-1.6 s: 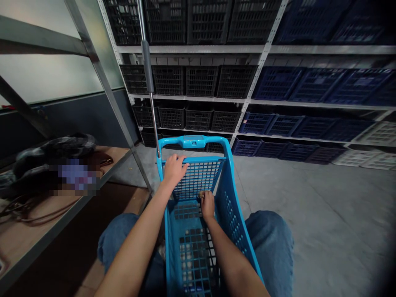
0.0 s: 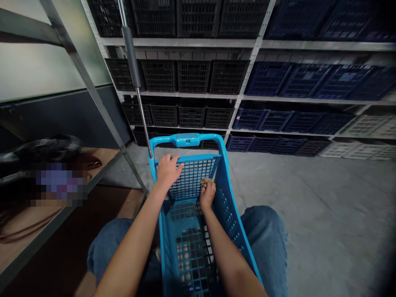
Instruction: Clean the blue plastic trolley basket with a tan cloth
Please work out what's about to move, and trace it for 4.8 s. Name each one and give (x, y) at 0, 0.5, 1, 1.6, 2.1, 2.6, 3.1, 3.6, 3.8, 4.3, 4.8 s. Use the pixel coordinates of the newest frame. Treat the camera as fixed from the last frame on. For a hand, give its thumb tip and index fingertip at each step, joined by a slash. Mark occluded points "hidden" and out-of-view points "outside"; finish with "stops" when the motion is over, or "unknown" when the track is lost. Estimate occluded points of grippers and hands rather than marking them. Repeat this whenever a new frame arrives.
tan cloth: (205, 182) (207, 171) (205, 185) (215, 156) (204, 192) (208, 181) (191, 198) (173, 205) (182, 195) (208, 167) (205, 166)
left hand: (182, 163)/(179, 156) (182, 164)/(179, 156) (182, 163)/(179, 156) (182, 164)/(179, 156) (182, 163)/(179, 156) (182, 164)/(179, 157) (177, 163)/(178, 157) stops
right hand: (205, 187)/(203, 183) (207, 174)/(205, 170) (205, 190)/(204, 186) (213, 164)/(212, 158) (205, 194)/(206, 190) (207, 186)/(207, 181) (193, 202)/(190, 197) (175, 205)/(172, 205) unknown

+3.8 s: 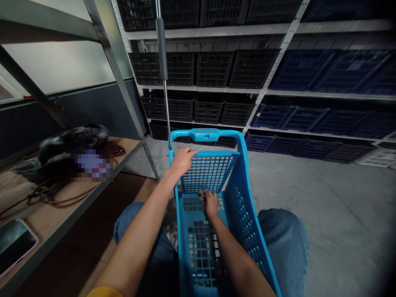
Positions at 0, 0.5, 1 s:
tan cloth: (196, 188) (225, 163) (222, 162)

